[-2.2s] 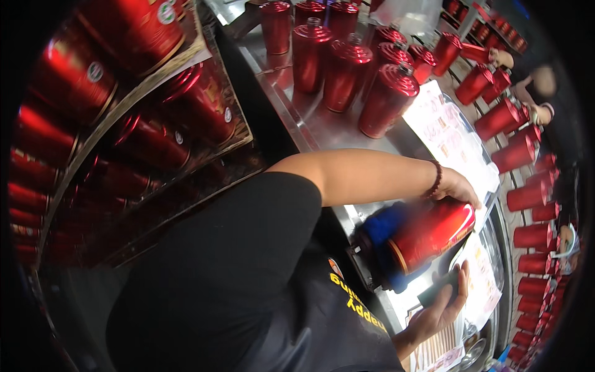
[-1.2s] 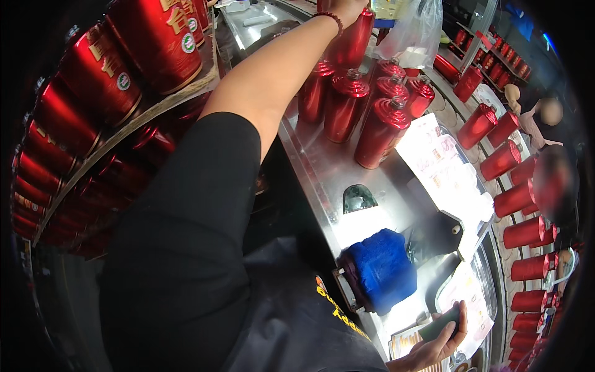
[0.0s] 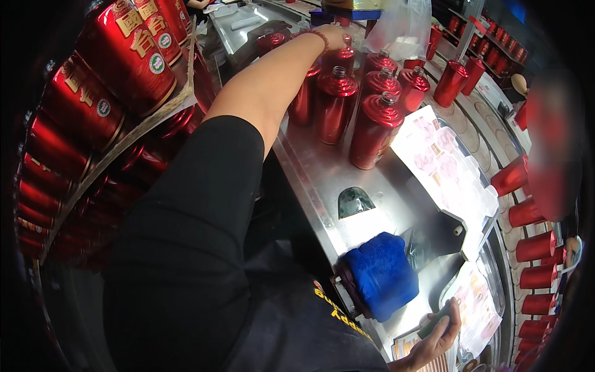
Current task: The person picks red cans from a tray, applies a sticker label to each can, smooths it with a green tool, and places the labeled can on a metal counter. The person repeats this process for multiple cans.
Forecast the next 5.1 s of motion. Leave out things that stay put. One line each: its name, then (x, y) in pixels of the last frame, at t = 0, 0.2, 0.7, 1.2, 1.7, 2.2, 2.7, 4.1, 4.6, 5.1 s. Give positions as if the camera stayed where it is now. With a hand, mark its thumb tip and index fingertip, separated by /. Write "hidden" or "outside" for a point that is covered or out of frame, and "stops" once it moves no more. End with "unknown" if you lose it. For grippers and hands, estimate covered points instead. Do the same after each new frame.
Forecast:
red metallic bottle: (302, 99) (302, 99) (302, 99) (285, 99) (211, 131) (406, 281) (415, 267) (411, 268) (419, 284) (411, 267)
left hand: (345, 49)/(341, 41) (342, 48)/(338, 40) (340, 46)/(323, 42) (317, 59)/(308, 57) (279, 107)/(275, 95) (455, 214)/(451, 237) (456, 209)/(450, 221) (411, 244)/(422, 228) (392, 294)/(406, 281) (366, 291)/(401, 247)
right hand: (445, 319)/(454, 303) (439, 327)/(447, 317) (446, 327)/(453, 315) (448, 325)/(452, 315) (432, 316)/(449, 294) (367, 310)/(413, 299) (371, 290)/(424, 286) (429, 357)/(435, 350) (384, 367)/(392, 364) (385, 369)/(388, 370)

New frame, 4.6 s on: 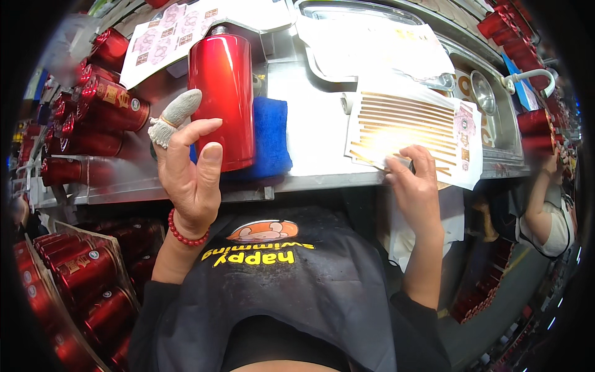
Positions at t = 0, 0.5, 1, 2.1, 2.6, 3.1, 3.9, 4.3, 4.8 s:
thin gold sticker strip: hidden hidden (308, 145) (243, 160) (245, 158) (245, 160) (251, 159) (243, 161) (244, 160)
left hand: (213, 145)/(214, 119) (246, 165)/(191, 112) (241, 159)/(201, 111) (216, 164)/(211, 161) (221, 163)/(213, 159) (227, 166)/(202, 127) (226, 158)/(200, 119) (221, 161)/(202, 118) (219, 158)/(204, 117)
right hand: (394, 176)/(393, 164) (397, 175)/(400, 173) (339, 157)/(342, 157) (267, 155)/(276, 155) (264, 158)/(281, 155) (270, 158)/(288, 157) (272, 152)/(287, 151) (259, 157)/(281, 153) (254, 160)/(281, 154)

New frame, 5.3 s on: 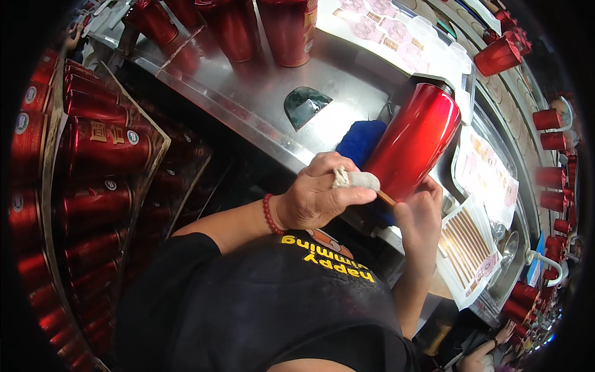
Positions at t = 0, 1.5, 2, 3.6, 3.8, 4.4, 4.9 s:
left hand: (356, 198)/(371, 195) (350, 203)/(360, 214) (356, 196)/(366, 206) (356, 198)/(367, 208) (350, 194)/(359, 205) (349, 195)/(363, 206) (358, 202)/(368, 208)
right hand: (390, 204)/(404, 212) (405, 219)/(410, 222) (399, 215)/(405, 215) (396, 214)/(404, 213) stops

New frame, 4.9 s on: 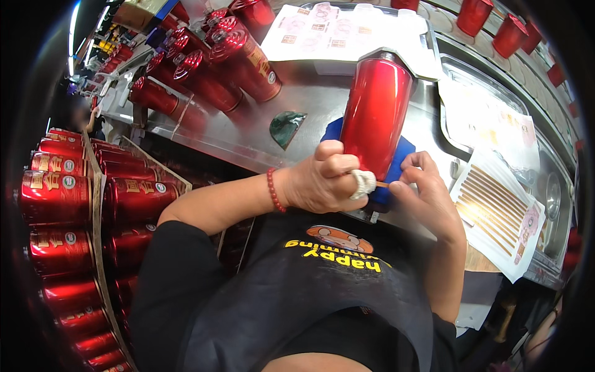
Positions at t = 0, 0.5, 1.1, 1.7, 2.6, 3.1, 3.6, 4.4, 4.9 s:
thin gold sticker strip: (380, 184) (379, 183) (386, 184) (362, 179) (358, 178) (367, 181) (366, 181) (366, 180) (356, 178)
left hand: (352, 194)/(360, 196) (345, 193)/(358, 197) (367, 188)/(389, 183) (347, 175)/(338, 122) (344, 166)/(339, 121) (364, 179)/(344, 113) (361, 178)/(345, 112) (360, 176)/(345, 111) (336, 172)/(330, 131)
right hand: (394, 190)/(405, 189) (391, 190)/(402, 188) (389, 189)/(401, 185) (391, 201)/(392, 179) (385, 208)/(370, 184) (385, 208)/(378, 183) (385, 211)/(371, 183) stops

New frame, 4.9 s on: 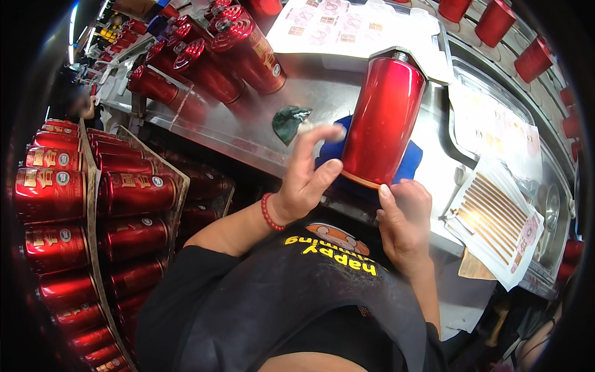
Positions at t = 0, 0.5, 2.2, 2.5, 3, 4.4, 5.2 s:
green scraper tool: hidden hidden (427, 199) (378, 195) (376, 197) hidden hidden
translucent pink sticker label: hidden hidden hidden hidden (400, 41) (382, 41) (398, 17)
left hand: (342, 174)/(339, 130) (347, 197)/(365, 192) (371, 198)/(393, 198) (373, 177)/(389, 137) (353, 178)/(355, 135) (362, 189)/(356, 136) (366, 200)/(359, 140)
right hand: (386, 213)/(375, 188) (387, 210)/(388, 179) (421, 200)/(434, 180) (386, 206)/(381, 197) (381, 208)/(378, 204) (407, 36)/(385, 31) (402, 12)/(407, 11)

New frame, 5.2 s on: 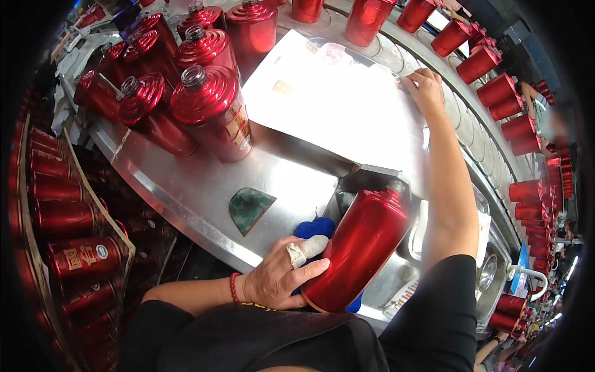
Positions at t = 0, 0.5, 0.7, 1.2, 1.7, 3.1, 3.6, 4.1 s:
red metallic bottle: (357, 249) (358, 250) (358, 250) (356, 249) (357, 248) (374, 282) stops
translucent pink sticker label: (402, 95) (453, 131) (452, 181) (482, 220) outside (368, 340) (395, 356) (389, 365)
left hand: (321, 302)/(329, 264) (317, 295)/(324, 260) (317, 296)/(323, 257) (321, 290)/(326, 237) (323, 289)/(328, 230) (364, 276)/(367, 271) (388, 315)/(389, 304) (368, 321)/(395, 313)
right hand: (403, 80)/(408, 79) (464, 128)/(463, 133) (466, 179)/(468, 181) (486, 199)/(490, 201) (448, 323)/(460, 332) (377, 280)/(403, 253) (370, 299)/(395, 265) (394, 300)/(392, 296)

